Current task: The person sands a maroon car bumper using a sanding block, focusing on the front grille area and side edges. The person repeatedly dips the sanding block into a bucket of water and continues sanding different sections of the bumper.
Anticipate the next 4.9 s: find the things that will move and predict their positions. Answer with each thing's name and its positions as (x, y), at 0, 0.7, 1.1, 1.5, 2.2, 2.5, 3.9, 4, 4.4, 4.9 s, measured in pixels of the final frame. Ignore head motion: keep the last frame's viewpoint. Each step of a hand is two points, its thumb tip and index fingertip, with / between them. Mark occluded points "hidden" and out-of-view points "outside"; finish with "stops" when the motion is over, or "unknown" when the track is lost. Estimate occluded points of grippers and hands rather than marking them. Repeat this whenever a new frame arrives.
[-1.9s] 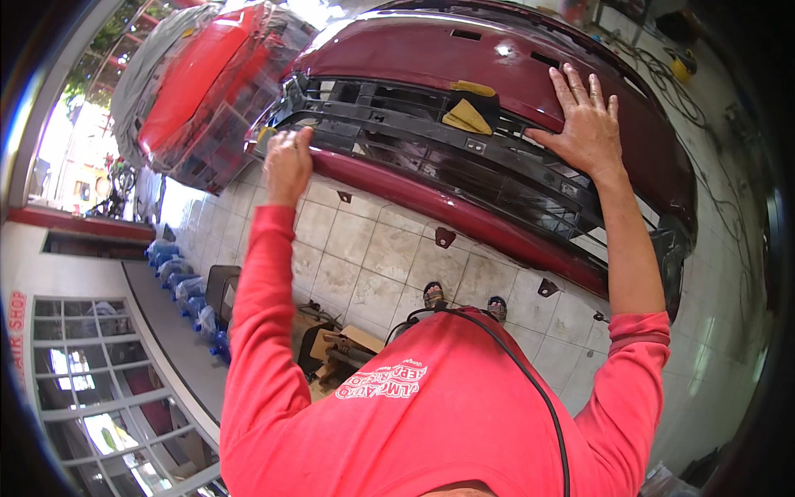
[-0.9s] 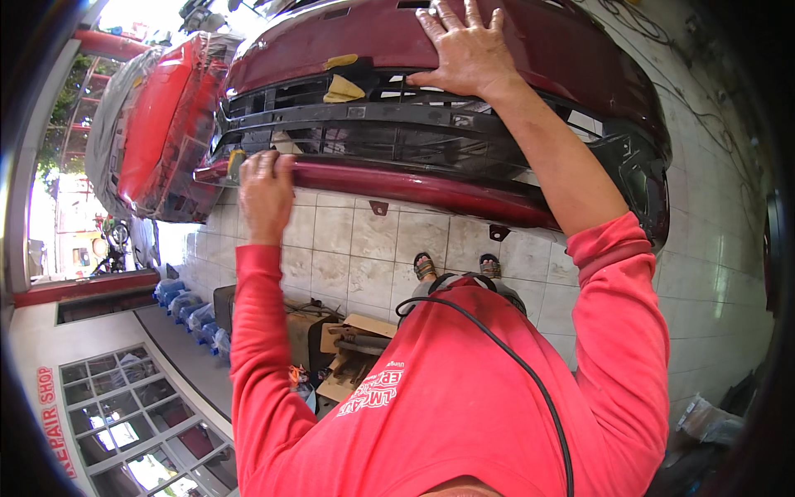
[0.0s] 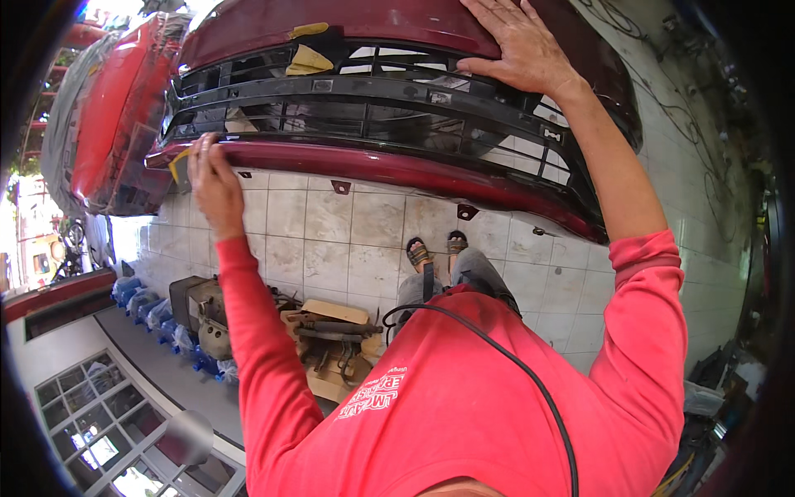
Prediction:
yellow sanding block with gray sandpaper: (183, 168) (533, 189) (541, 191) (517, 179) (363, 169) (363, 161) (498, 164) (469, 156) (429, 156) (396, 157)
left hand: (332, 166)/(318, 140) (583, 218)/(574, 192) (591, 214)/(579, 204) (560, 190)/(550, 184) (438, 150)/(414, 154) (429, 153)/(415, 160) (542, 199)/(537, 172) (503, 174)/(507, 144) (487, 182)/(477, 168) (452, 161)/(434, 146)
right hand: (461, 63)/outside (418, 59)/outside (404, 46)/outside (398, 47)/outside (400, 53)/outside (409, 54)/outside (407, 53)/outside (410, 51)/outside (414, 49)/outside unknown

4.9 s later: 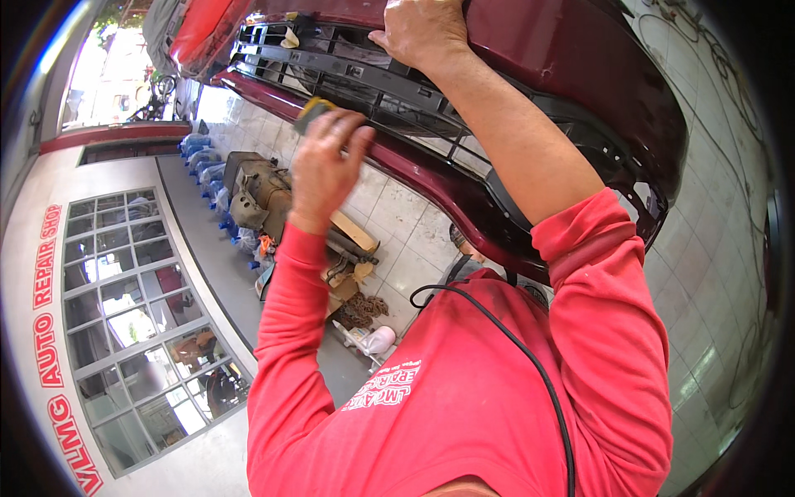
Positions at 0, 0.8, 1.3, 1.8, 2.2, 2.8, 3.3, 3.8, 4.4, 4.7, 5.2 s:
yellow sanding block with gray sandpaper: (314, 118) (316, 103) (297, 108) (300, 122) (283, 109) (266, 89) (282, 70) (280, 67) (249, 107) (287, 128) (306, 171)
left hand: (369, 131)/(361, 115) (360, 135)/(355, 116) (337, 129)/(332, 112) (273, 117)/(295, 104) (252, 102)/(270, 82) (259, 92)/(260, 85) (311, 95)/(313, 81) (323, 86)/(314, 79) (266, 116)/(223, 71) (279, 136)/(273, 114) (306, 173)/(312, 158)

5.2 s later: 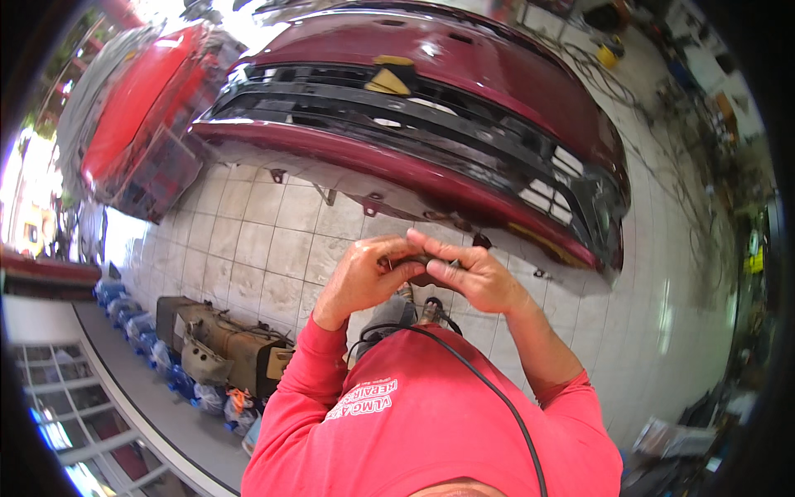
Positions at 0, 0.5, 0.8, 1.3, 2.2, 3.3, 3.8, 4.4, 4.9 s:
yellow sanding block with gray sandpaper: (425, 261) (561, 227) (553, 232) hidden hidden hidden hidden hidden (530, 214)
left hand: (417, 267)/(421, 247) (351, 128)/(348, 88) (332, 167)/(322, 122) (333, 177)/(329, 121) (317, 173)/(300, 112) (302, 166)/(285, 107) (294, 163)/(280, 106) (292, 163)/(279, 108) (266, 166)/(258, 108)
right hand: (431, 270)/(414, 235) (540, 237)/(561, 205) (542, 221)/(554, 218) (406, 172)/(428, 171) (450, 174)/(458, 178) (411, 150)/(422, 164) (522, 225)/(548, 209) (515, 209)/(529, 199) (518, 200)/(521, 204)

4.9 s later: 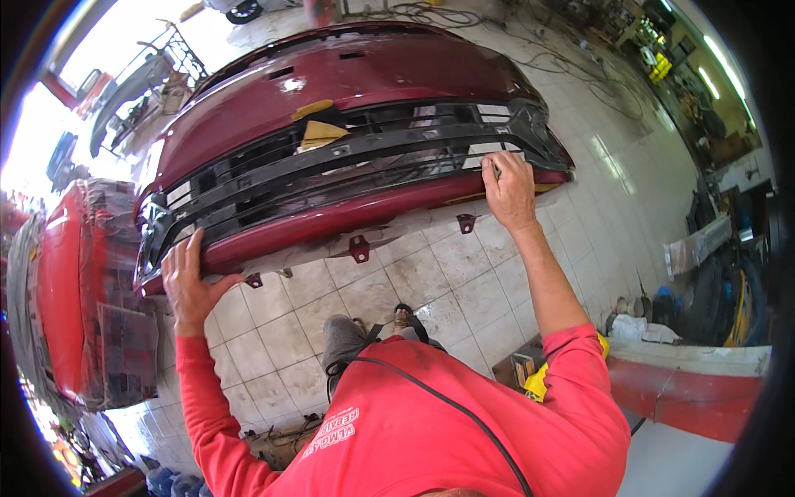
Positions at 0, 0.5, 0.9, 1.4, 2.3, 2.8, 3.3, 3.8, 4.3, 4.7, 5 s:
yellow sanding block with gray sandpaper: (497, 170) (321, 209) (203, 248) hidden hidden hidden hidden hidden hidden hidden hidden
left hand: (240, 279)/(196, 228) (210, 289)/(178, 241) (214, 288)/(190, 243) (185, 292)/(152, 270) (186, 293)/(152, 273) (186, 294)/(153, 276) (180, 289)/(150, 269) (175, 281)/(147, 261) (174, 286)/(145, 266) (177, 294)/(146, 274) (182, 295)/(151, 276)
right hand: (481, 165)/(484, 167) (378, 177)/(386, 181) (200, 250)/(213, 244) (207, 240)/(221, 240) (342, 181)/(358, 180) (229, 228)/(252, 226) (202, 243)/(212, 241) (235, 223)/(257, 219) (407, 164)/(418, 173) (404, 175)/(417, 180) (340, 200)/(359, 209)

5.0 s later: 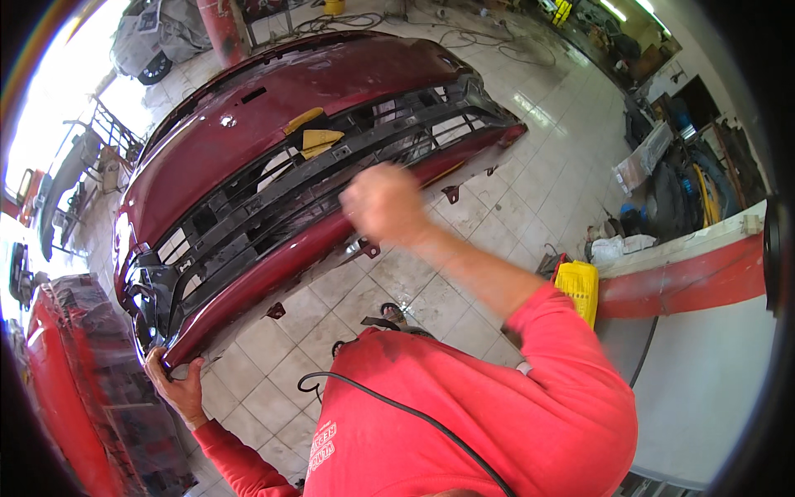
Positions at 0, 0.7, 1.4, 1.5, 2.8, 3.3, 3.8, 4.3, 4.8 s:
yellow sanding block with gray sandpaper: hidden hidden (250, 270) (236, 281) hidden (413, 160) (499, 135) (464, 140) (453, 160)
right hand: (344, 201)/(364, 205) (336, 199)/(342, 197) (253, 256)/(274, 251) (234, 274)/(254, 266) (299, 229)/(319, 225) (393, 196)/(397, 164) (484, 134)/(487, 119) (454, 147)/(456, 126) (445, 162)/(452, 139)

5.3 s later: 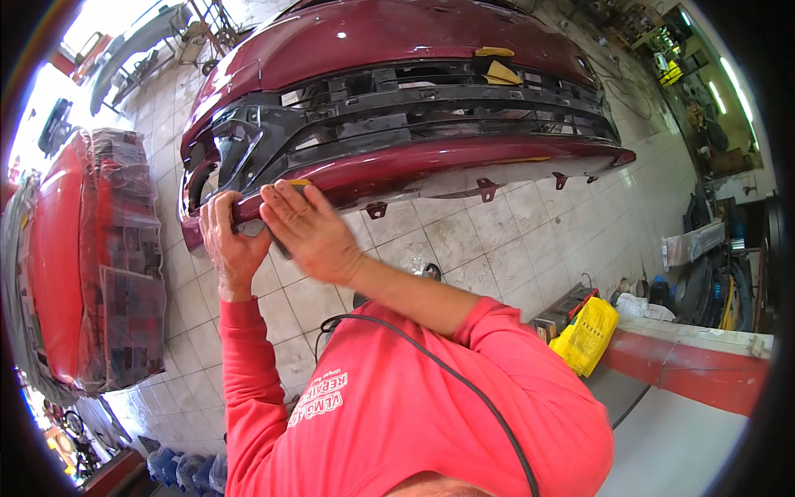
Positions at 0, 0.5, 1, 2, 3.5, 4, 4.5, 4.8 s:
yellow sanding block with gray sandpaper: (288, 214) (458, 158) (562, 148) (519, 137) (174, 277) (250, 192) (275, 192) (284, 188)
left hand: (286, 217)/(240, 195) (281, 221)/(237, 198) (269, 225)/(227, 204) (249, 218)/(210, 200) (192, 277)/(179, 269) (259, 213)/(241, 187) (277, 217)/(259, 185) (285, 215)/(265, 181)
right hand: (301, 230)/(277, 197) (424, 182)/(443, 142) (555, 146)/(568, 130) (486, 165)/(501, 130) (311, 208)/(300, 156) (392, 182)/(416, 137) (384, 178)/(420, 143) (379, 178)/(419, 144)

